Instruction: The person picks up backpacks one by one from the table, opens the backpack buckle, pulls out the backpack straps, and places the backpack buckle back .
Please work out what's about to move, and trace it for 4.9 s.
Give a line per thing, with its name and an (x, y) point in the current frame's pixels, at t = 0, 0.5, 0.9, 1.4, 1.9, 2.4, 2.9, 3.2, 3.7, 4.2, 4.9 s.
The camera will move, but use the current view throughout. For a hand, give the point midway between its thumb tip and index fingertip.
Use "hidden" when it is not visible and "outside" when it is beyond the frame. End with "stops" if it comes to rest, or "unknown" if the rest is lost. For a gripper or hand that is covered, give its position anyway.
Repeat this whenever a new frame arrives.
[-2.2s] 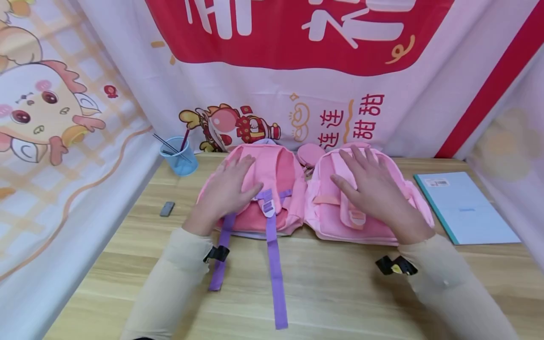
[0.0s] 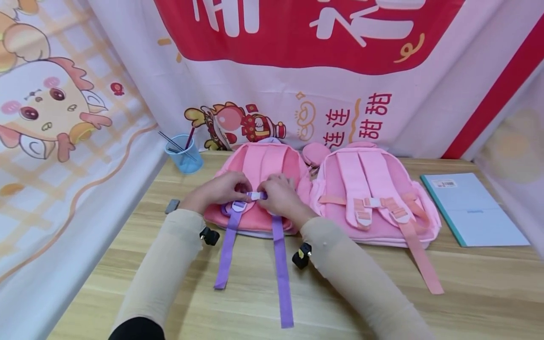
right hand: (253, 197) (252, 195) (252, 194) (254, 194) (255, 193) (256, 193) (256, 193) (256, 190) (257, 190) (260, 190) (265, 193)

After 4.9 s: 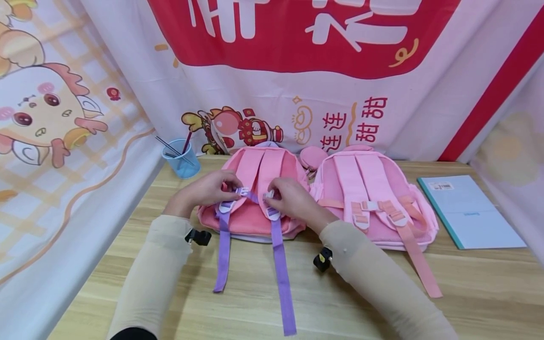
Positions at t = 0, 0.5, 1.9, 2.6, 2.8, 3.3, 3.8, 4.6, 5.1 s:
left hand: (238, 193) (239, 194) (236, 186) (235, 183) (233, 181) (234, 180) stops
right hand: (263, 197) (264, 202) (246, 193) (244, 190) (244, 187) (244, 182) (245, 179) (242, 177) (241, 177)

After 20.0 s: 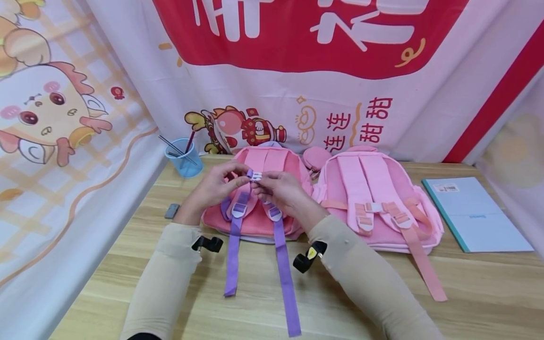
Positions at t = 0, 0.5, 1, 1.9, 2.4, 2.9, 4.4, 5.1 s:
left hand: (247, 176) (246, 176) (247, 176) (249, 178) (249, 178) (250, 182) (254, 184) (255, 183)
right hand: (253, 177) (254, 178) (252, 178) (255, 175) (256, 176) (257, 175) (268, 172) (270, 171)

